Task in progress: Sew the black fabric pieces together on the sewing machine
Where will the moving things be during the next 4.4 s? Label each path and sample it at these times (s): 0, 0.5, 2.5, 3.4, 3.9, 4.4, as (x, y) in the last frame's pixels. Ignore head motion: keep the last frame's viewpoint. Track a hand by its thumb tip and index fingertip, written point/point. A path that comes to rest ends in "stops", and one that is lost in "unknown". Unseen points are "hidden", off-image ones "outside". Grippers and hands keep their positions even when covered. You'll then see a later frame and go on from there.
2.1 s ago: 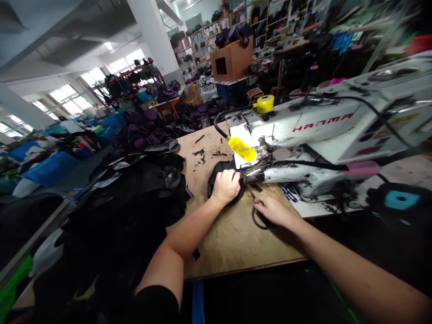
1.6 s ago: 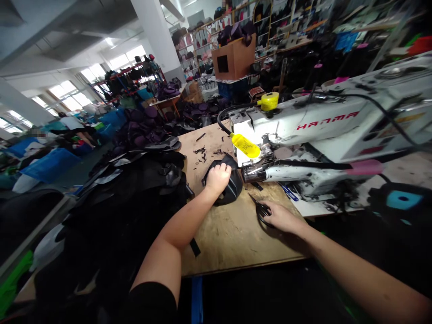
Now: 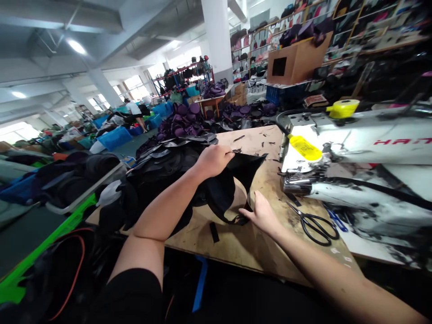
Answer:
black fabric loop with orange piping: (233, 184) (256, 202) (263, 200) (263, 200) (257, 201) hidden
black oval fabric panel: hidden hidden (226, 218) (284, 251) (306, 306) (275, 272)
left hand: (233, 154)/(232, 160) (217, 156)/(218, 159) (179, 209)/(185, 219) (270, 229)/(259, 232) (247, 209)/(234, 203) (258, 188)/(255, 191)
right hand: (243, 207)/(253, 192) (292, 206)/(283, 210) (260, 233)/(257, 232) (292, 217)/(285, 203) (364, 305)/(371, 318) (263, 216)/(263, 216)

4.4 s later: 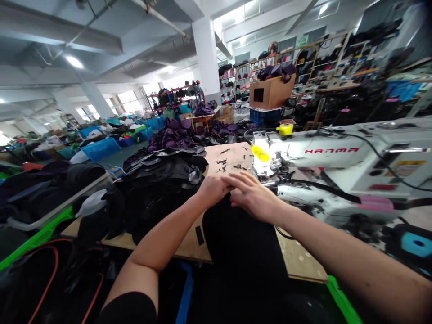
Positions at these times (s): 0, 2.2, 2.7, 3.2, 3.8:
black fabric loop with orange piping: hidden hidden hidden (231, 169) (242, 188)
black oval fabric panel: (243, 248) (234, 198) (231, 190) (214, 184) (219, 195)
left hand: (233, 186)/(231, 189) (255, 182)/(259, 180) (253, 167)/(255, 166) (243, 192)/(244, 182) (258, 226)/(252, 225)
right hand: (234, 203)/(234, 204) (262, 194)/(269, 202) (261, 185)/(262, 194) (260, 185)/(259, 193) (257, 196)/(261, 196)

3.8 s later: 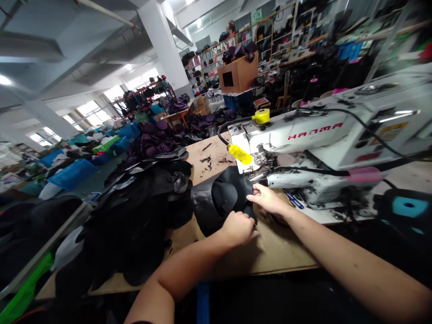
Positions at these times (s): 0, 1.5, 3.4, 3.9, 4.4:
black fabric loop with orange piping: (231, 191) (226, 182) (208, 204) (234, 233) (252, 238)
black oval fabric panel: (209, 205) (203, 192) (224, 187) stops
left hand: (257, 229)/(251, 228) (244, 188)/(246, 187) (255, 197)/(255, 191) (242, 203)/(238, 210) (256, 208)/(253, 207)
right hand: (248, 197)/(253, 195) (248, 183)/(250, 191) (252, 195)/(248, 194) (250, 194)/(247, 194) (268, 217)/(257, 213)

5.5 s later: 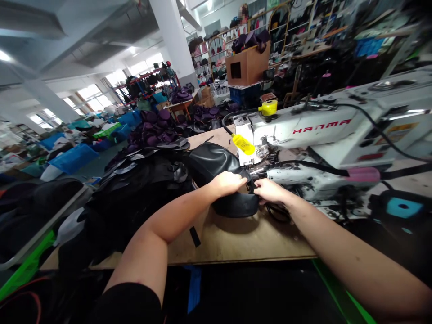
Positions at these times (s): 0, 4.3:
black fabric loop with orange piping: (235, 205) (242, 226)
black oval fabric panel: (213, 163) (225, 179)
left hand: (240, 184)/(243, 181) (256, 198)/(252, 189)

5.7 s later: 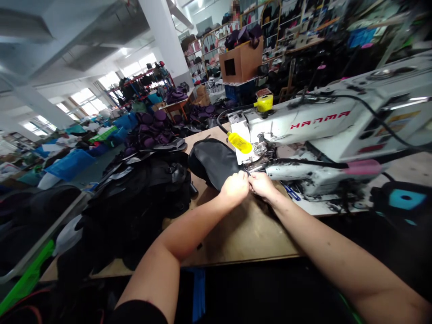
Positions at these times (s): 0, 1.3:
black fabric loop with orange piping: (198, 167) (194, 206)
black oval fabric panel: (216, 162) (206, 179)
left hand: (247, 183)/(244, 179) (254, 189)/(254, 188)

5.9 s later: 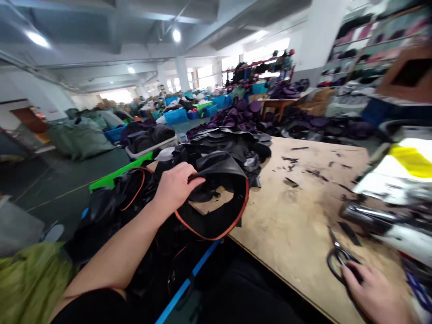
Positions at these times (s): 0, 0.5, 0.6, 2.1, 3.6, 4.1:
black fabric loop with orange piping: (215, 195) (294, 233) (294, 226) (326, 251) (343, 294) (330, 279)
black oval fabric panel: hidden hidden hidden hidden (311, 234) (311, 223)
left hand: (203, 179)/(197, 180) (306, 284)/(308, 284) (307, 301)/(310, 292) (324, 188)/(330, 188) (338, 194)/(337, 198) (339, 191)/(342, 195)

